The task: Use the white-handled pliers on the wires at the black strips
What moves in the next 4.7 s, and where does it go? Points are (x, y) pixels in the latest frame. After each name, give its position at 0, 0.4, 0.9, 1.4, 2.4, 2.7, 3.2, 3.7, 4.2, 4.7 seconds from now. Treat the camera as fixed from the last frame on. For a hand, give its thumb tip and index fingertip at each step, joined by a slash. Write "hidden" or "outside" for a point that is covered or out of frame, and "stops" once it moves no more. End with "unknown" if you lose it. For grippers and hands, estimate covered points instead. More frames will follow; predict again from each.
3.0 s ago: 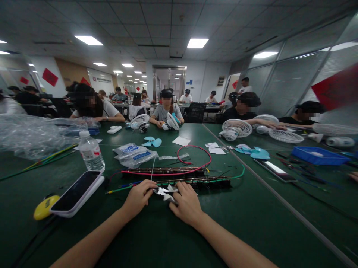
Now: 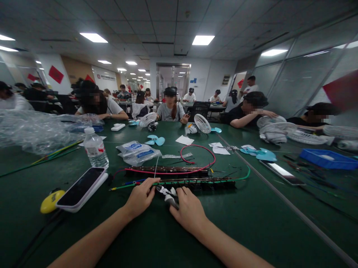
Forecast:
white-handled pliers: (171, 195) (171, 195) (170, 193) (170, 203) (173, 204) (172, 202) (171, 202) (169, 203) (171, 202) (176, 198)
left hand: (154, 188)/(161, 180) (154, 187)/(157, 182) (154, 188)/(157, 187) (153, 190)/(157, 189) (164, 202)/(170, 186) (160, 195)/(164, 179) (155, 186)/(159, 183) stops
right hand: (174, 203)/(175, 192) (172, 200)/(175, 191) (170, 204)/(174, 198) (171, 202)/(165, 210) (170, 200)/(166, 209) (175, 207)/(165, 214) (174, 209)/(163, 224) (178, 214)/(167, 208) (183, 206)/(177, 209) (188, 209)/(170, 204)

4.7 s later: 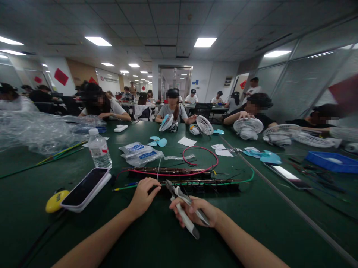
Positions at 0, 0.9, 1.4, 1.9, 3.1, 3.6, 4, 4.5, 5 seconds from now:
white-handled pliers: (180, 200) (177, 198) (176, 197) (175, 196) stops
right hand: (191, 212)/(173, 206) (183, 215)/(180, 202) (182, 215)/(178, 201) (180, 214)/(177, 201) stops

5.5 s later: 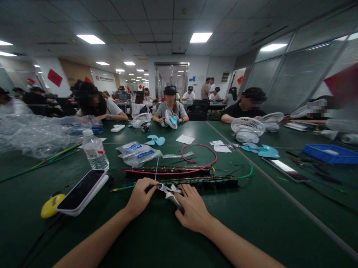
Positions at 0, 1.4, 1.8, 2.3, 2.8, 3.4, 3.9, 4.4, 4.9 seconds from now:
right hand: (178, 209)/(174, 196) (178, 207)/(176, 188) (177, 207)/(176, 191) (178, 207)/(176, 190) (178, 207)/(176, 190) (178, 207)/(175, 190) (179, 203)/(179, 192) stops

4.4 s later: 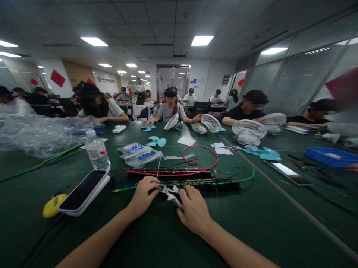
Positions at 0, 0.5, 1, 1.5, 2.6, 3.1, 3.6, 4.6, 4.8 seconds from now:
right hand: (180, 207)/(178, 194) (180, 207)/(179, 195) (178, 207)/(178, 187) (178, 209)/(179, 193) (185, 205)/(185, 200) (184, 206)/(182, 193) stops

